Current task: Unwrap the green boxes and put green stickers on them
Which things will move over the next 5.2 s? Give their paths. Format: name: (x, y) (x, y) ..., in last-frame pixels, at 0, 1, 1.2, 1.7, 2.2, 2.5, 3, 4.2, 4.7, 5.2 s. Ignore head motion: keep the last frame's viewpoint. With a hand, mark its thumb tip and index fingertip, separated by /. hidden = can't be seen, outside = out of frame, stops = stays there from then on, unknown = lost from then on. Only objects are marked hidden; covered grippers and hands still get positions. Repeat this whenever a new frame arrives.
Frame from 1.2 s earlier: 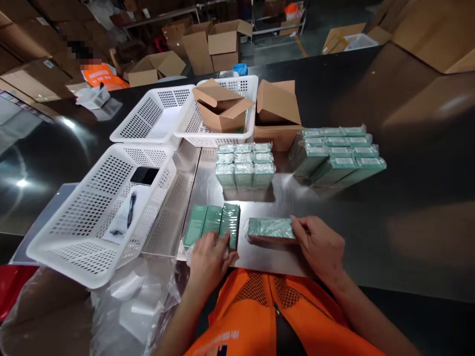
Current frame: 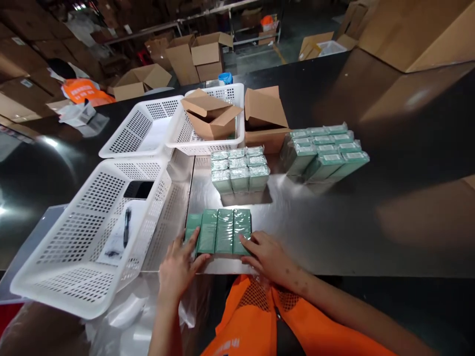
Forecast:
clear plastic wrappers: (299, 236) (253, 186) (253, 188) (238, 180) (221, 171) (279, 183) (269, 173) (255, 173) (280, 168) (250, 176)
green box: (222, 182) (222, 182) (222, 182) (222, 184) (215, 188) (216, 193) stops
left hand: (202, 250)/(196, 229) (218, 260)/(216, 244) (219, 260)/(217, 245) (222, 262)/(221, 246) (233, 256)/(233, 241) (236, 258)/(235, 244) (234, 262)/(234, 247) unknown
right hand: (243, 257)/(238, 240) (241, 168)/(240, 156) (237, 165)/(239, 168) (219, 176)/(221, 176) (227, 148)/(221, 151) (255, 162)/(255, 156) (257, 136)/(254, 137) (239, 143)/(231, 145) (253, 170)/(247, 168) (221, 144)/(216, 147)

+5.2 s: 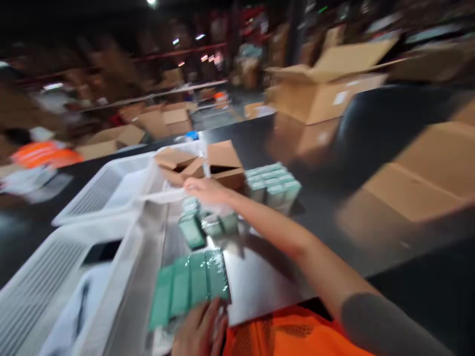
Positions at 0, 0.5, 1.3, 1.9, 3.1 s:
clear plastic wrappers: (215, 213) (220, 205) (198, 206) (184, 181) (213, 256)
left hand: (223, 313)/(221, 295) (220, 326)/(217, 303) (212, 323)/(211, 303) (193, 263)/(193, 251) (216, 237)/(211, 240)
right hand: (187, 191)/(184, 194) (186, 204)/(185, 206) (191, 191)/(186, 191) (193, 163)/(185, 160) (232, 237)/(230, 234)

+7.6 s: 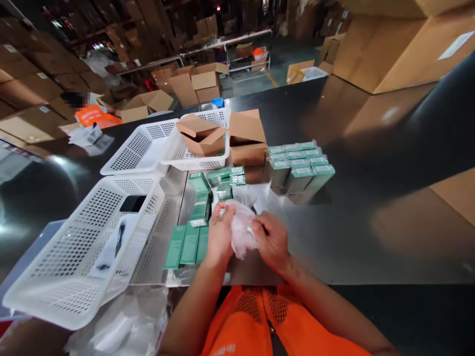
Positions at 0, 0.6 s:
left hand: (236, 202)/(227, 207) (233, 218)/(229, 222)
right hand: (251, 222)/(248, 225) (250, 210)/(248, 208)

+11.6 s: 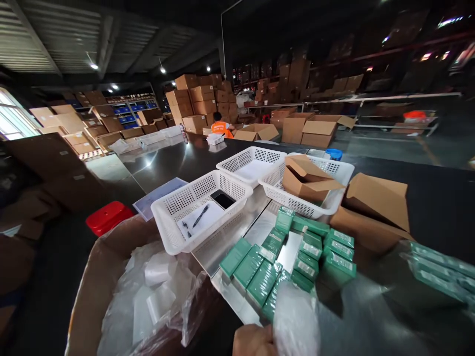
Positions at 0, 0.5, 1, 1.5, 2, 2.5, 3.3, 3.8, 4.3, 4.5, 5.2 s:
clear plastic wrappers: hidden (146, 275) (214, 284) stops
green box: (301, 283) (301, 283) (301, 283) (301, 283) (301, 283) (301, 283) hidden hidden (308, 333) (307, 333) (299, 317)
green box: (338, 272) (338, 272) (338, 272) (338, 272) hidden hidden (343, 274) outside outside outside outside
green box: (338, 254) (338, 254) (338, 254) (338, 254) (338, 254) (338, 254) (338, 254) (338, 254) (338, 254) (338, 254) (334, 328)

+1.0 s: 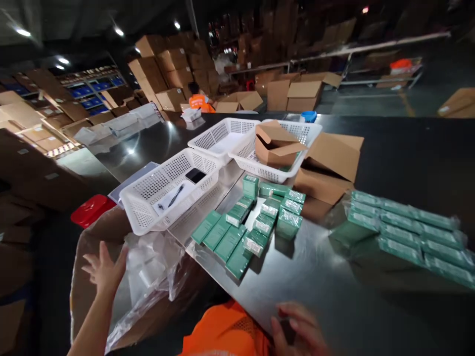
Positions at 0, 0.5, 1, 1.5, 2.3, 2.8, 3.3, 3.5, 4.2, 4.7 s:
green box: (255, 243) (255, 243) (255, 243) (255, 243) hidden hidden (263, 274) (261, 274) (259, 264) (258, 264)
green box: (288, 224) (288, 224) hidden hidden (289, 225) (328, 290) (382, 330) (373, 323) (366, 315) (366, 315)
green box: (291, 209) (291, 209) (291, 209) (291, 209) (291, 209) (291, 209) (291, 209) (291, 209) (278, 267) (277, 267)
left hand: (128, 245)/(106, 244) (225, 231)/(226, 213) (216, 227)/(218, 218) (207, 239)/(210, 235) (270, 231)/(279, 217) unknown
right hand: (278, 319)/(290, 321) (269, 283)/(275, 264) (258, 237)/(261, 214) (270, 222)/(279, 196) (290, 236)/(295, 216) (329, 292)/(345, 306) (391, 341)/outside (358, 332)/(421, 330) (259, 289)/(259, 273) (254, 286)/(257, 271)

